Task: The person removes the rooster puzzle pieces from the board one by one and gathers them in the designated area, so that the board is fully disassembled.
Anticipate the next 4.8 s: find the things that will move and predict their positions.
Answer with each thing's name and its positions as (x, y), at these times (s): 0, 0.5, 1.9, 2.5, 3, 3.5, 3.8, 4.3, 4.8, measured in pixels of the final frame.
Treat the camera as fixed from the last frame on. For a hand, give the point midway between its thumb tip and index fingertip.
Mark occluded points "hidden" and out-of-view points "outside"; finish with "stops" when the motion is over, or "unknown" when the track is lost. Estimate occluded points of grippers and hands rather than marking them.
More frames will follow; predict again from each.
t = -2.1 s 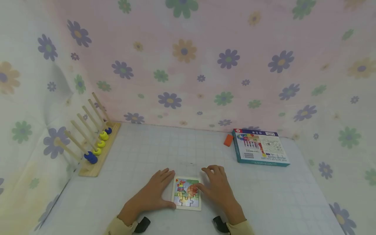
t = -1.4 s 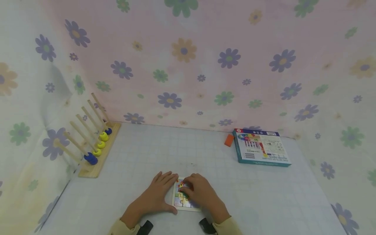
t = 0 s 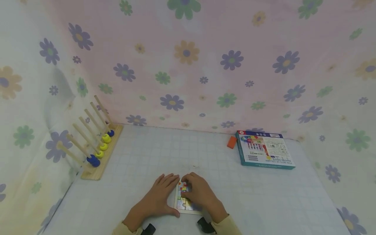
jigsaw corner piece with red, yellow and blue pattern: (183, 187) (183, 187) (178, 147) (175, 145) stops
right hand: (184, 190) (186, 187) (182, 147) (179, 144) (179, 145) (182, 145) (187, 161) (194, 190) (195, 191)

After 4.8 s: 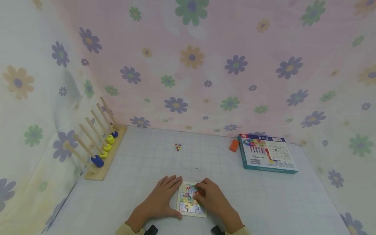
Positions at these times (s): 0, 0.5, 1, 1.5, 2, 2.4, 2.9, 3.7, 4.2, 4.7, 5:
light blue and green jigsaw piece with red tab: (192, 189) (192, 189) (192, 189) (192, 189) (190, 190) (190, 190) (187, 192) (188, 192) (189, 190) (194, 164) (191, 152)
right hand: (197, 193) (197, 196) (197, 196) (196, 192) (195, 193) (191, 196) (188, 197) (193, 195) (194, 193) (198, 166) (195, 153)

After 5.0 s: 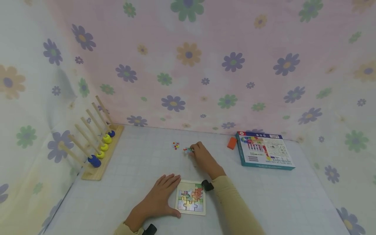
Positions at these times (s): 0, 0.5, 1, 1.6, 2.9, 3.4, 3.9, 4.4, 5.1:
right hand: (193, 151) (190, 146) (189, 147) (193, 149) (203, 193) stops

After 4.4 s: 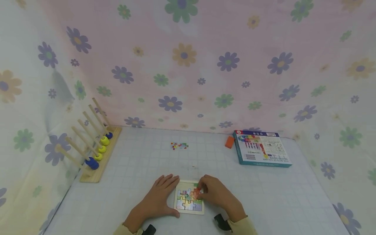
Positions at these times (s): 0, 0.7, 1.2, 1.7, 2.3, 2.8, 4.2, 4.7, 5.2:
green and orange jigsaw corner piece: (197, 188) (197, 188) (197, 188) (198, 187) (200, 169) (194, 149) (192, 146) stops
right hand: (201, 194) (201, 193) (201, 193) (201, 190) (203, 171) (198, 149) (190, 178) (185, 199) (185, 198)

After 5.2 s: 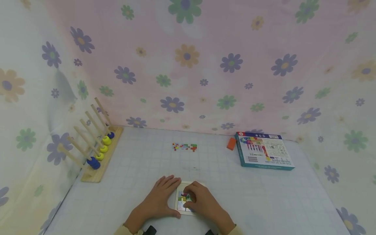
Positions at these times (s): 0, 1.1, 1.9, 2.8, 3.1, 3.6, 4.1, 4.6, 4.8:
jigsaw edge piece with purple and green pattern: (183, 197) (183, 198) (184, 196) (177, 157) stops
right hand: (186, 200) (188, 197) (188, 194) (182, 156) (180, 154) (182, 154) (184, 154) (190, 179) (192, 192)

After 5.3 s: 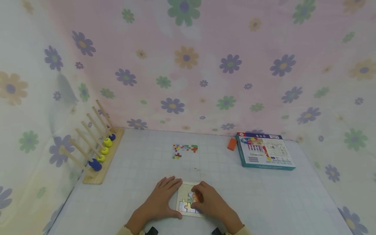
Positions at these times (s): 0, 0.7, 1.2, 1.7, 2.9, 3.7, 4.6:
multicolored jigsaw piece with green and orange tabs: (192, 198) (192, 198) (192, 198) (192, 182) (185, 155) stops
right hand: (193, 200) (195, 199) (194, 199) (195, 182) (189, 156) (196, 162) (200, 204)

